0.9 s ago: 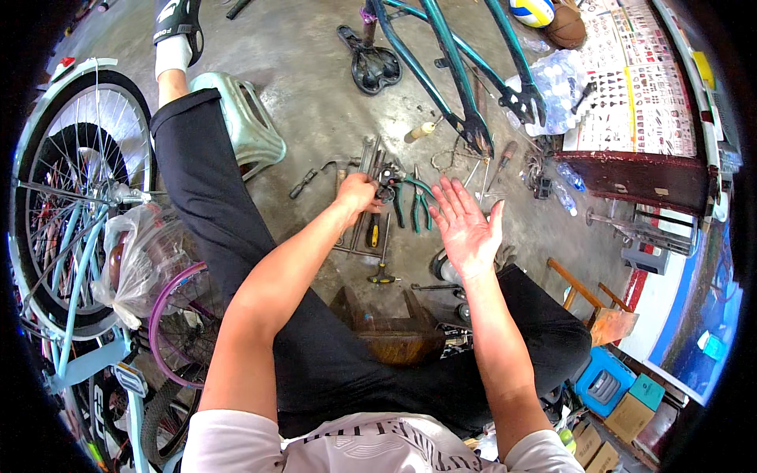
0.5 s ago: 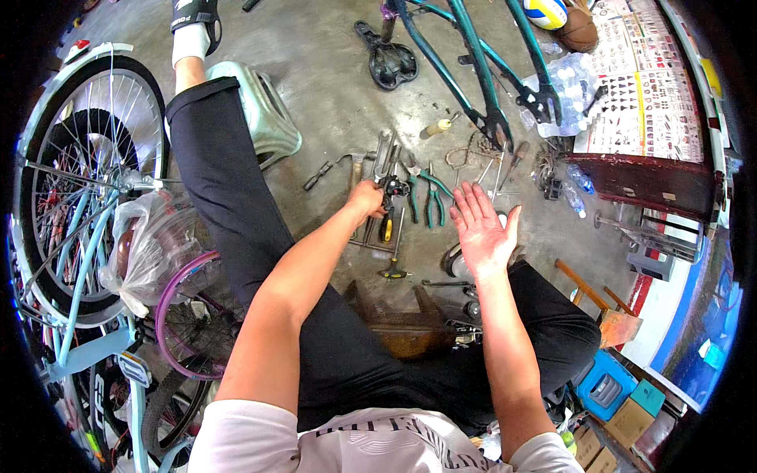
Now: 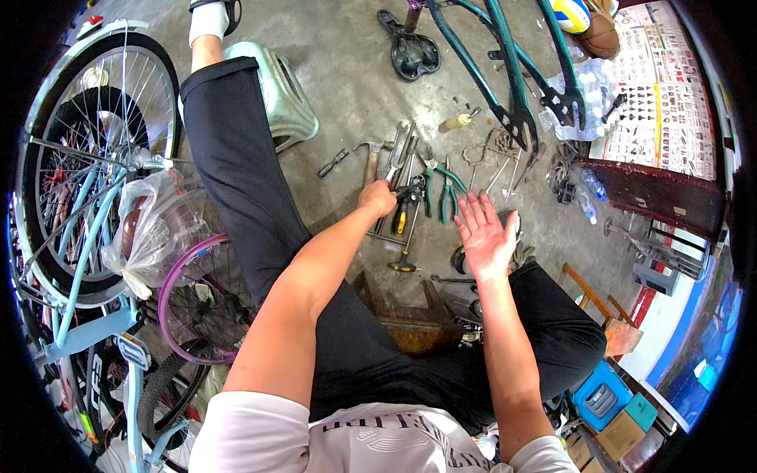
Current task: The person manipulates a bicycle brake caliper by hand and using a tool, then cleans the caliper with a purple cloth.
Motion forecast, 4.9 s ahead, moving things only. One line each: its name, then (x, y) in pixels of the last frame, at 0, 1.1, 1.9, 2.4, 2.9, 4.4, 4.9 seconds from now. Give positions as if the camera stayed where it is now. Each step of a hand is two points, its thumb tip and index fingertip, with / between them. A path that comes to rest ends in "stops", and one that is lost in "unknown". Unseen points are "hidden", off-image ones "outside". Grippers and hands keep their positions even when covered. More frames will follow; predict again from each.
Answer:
purple cloth: hidden hidden hidden hidden hidden (443, 170) (392, 149)
left hand: (392, 194)/(386, 188) (257, 215)/(252, 197) (157, 215)/(144, 203) unknown
right hand: (518, 211)/(479, 193) (447, 232)/(446, 231) (453, 234)/(453, 236) (452, 234)/(450, 236) (449, 238)/(448, 238) (441, 197)/(439, 180) (479, 172)/(429, 162)

